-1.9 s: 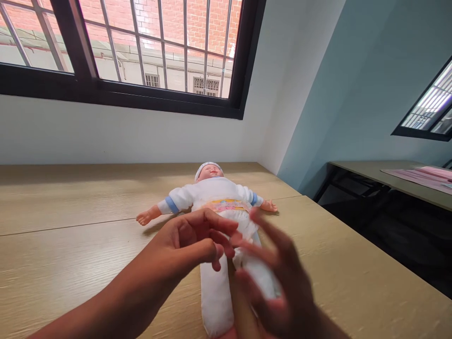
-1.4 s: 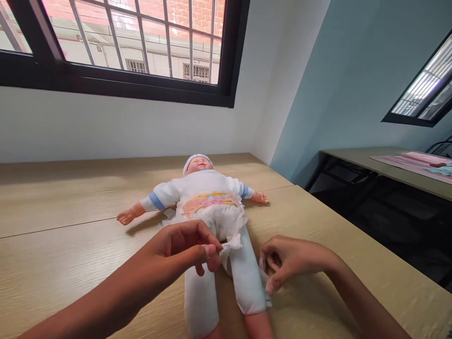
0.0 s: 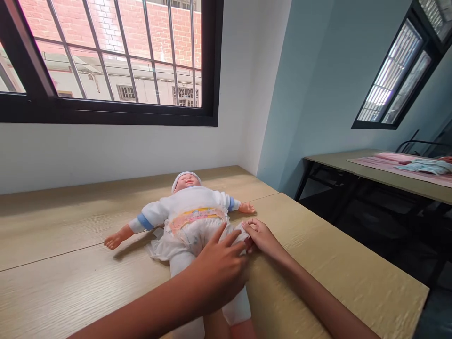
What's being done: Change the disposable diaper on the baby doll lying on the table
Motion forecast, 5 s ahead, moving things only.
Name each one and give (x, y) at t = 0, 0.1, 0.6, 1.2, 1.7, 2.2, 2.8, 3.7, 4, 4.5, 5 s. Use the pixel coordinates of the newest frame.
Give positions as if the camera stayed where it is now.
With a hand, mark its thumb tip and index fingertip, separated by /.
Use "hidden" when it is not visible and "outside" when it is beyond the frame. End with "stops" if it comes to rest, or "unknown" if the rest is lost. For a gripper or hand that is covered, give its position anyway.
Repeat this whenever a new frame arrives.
white disposable diaper with colorful waistband: (198, 231) (198, 229) (197, 228) (192, 226) stops
left hand: (247, 278)/(247, 275) (247, 266)/(246, 269) (250, 273)/(251, 266) (240, 250)/(239, 240) (243, 257)/(239, 250) (242, 262)/(235, 256) (240, 263)/(236, 249) (239, 262)/(234, 249) (242, 262)/(236, 246) (237, 259)/(238, 244) (235, 261)/(242, 242)
right hand: (238, 221)/(243, 229) (239, 221)/(243, 229) (238, 222)/(242, 228) (238, 226)/(238, 224) (240, 245)/(234, 229) (242, 237)/(238, 222) (246, 231)/(242, 214) stops

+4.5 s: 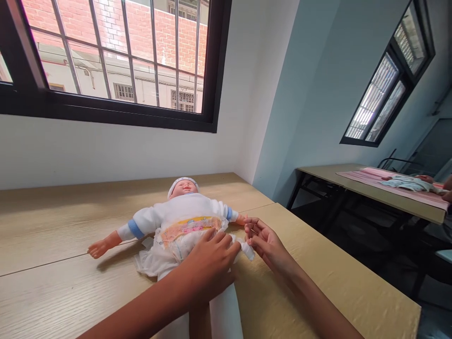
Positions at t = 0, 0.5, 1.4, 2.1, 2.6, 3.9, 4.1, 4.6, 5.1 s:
white disposable diaper with colorful waistband: (187, 238) (187, 238) (186, 240) (178, 242) (161, 248) (167, 241) (182, 256) stops
left hand: (235, 275)/(237, 258) (234, 277)/(241, 256) (241, 276)/(228, 266) (229, 281)/(228, 266) (236, 276)/(235, 271) (233, 274)/(239, 237) (237, 272)/(239, 228) (209, 205)/(213, 204) (207, 192)/(195, 233)
right hand: (247, 241)/(245, 225) (247, 241)/(244, 225) (243, 238)/(245, 228) (243, 237)/(247, 229) (223, 227)/(233, 221) (205, 188)/(207, 183) (207, 191)/(206, 187) (214, 197)/(212, 203) (198, 209)/(190, 223)

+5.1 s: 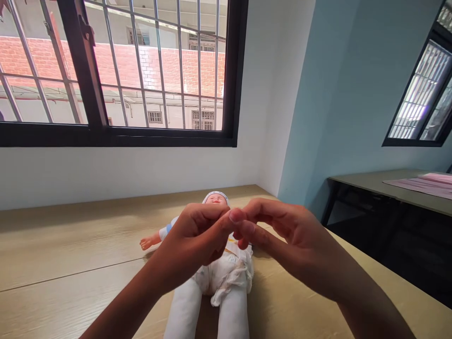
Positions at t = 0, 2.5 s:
left hand: (245, 211)/(235, 248) (263, 257)/(232, 319)

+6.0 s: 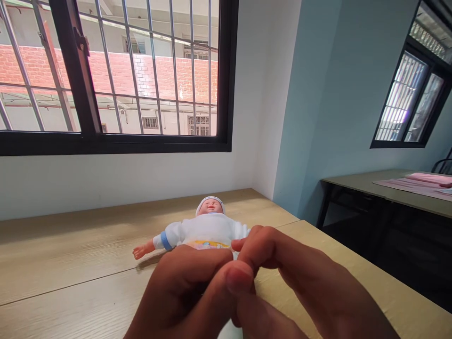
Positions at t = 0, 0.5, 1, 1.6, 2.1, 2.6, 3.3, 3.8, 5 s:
white disposable diaper with colorful waistband: (210, 246) (210, 246) (210, 246) (199, 268) (218, 269) (218, 267) (233, 256) (239, 257) (222, 267)

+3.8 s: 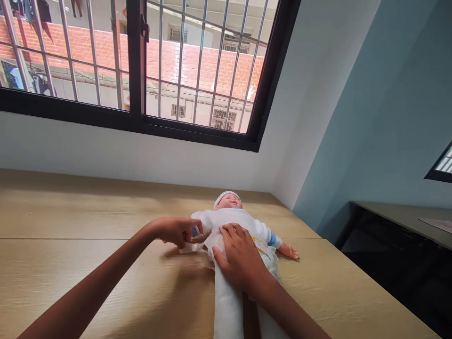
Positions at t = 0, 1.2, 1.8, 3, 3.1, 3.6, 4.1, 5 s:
white disposable diaper with colorful waistband: (251, 256) (234, 261) (236, 260) (235, 259) (235, 259) stops
left hand: (180, 248)/(199, 238) (230, 245)/(225, 239) (228, 241)/(220, 250) (232, 241)/(226, 237) (230, 242)/(228, 235) (234, 244)/(227, 247) (233, 248)/(224, 246) (234, 242)/(230, 236)
right hand: (217, 246)/(218, 232) (232, 230)/(242, 244) (232, 233)/(241, 244) (243, 238)/(247, 232) (245, 233)/(244, 231) (233, 242)/(230, 240) (236, 245)/(239, 248) (234, 242)/(228, 239)

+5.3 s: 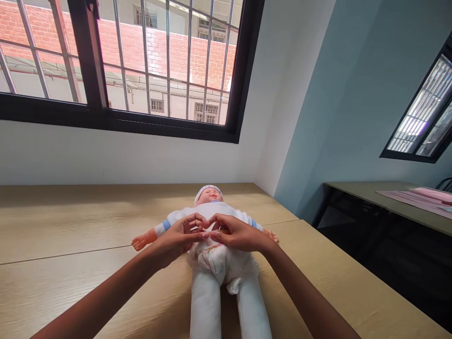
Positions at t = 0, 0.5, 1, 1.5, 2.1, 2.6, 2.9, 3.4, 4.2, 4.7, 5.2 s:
left hand: (212, 236)/(206, 230) (210, 236)/(204, 235) (208, 238)/(200, 244) (207, 237)/(198, 243) (210, 235)/(199, 243) (211, 239)/(198, 248) (213, 240)/(200, 246) (213, 241)/(201, 248) (218, 241)/(215, 238) (216, 240)/(214, 241) (222, 255)/(236, 249)
right hand: (210, 236)/(204, 233) (226, 221)/(224, 219) (239, 238)/(235, 232) (236, 237)/(240, 240) (235, 233)/(227, 229) (234, 242)/(224, 231) (234, 240)/(228, 227) (231, 243)/(229, 237) (230, 240)/(226, 234) (233, 237)/(228, 229) (233, 252)/(231, 238)

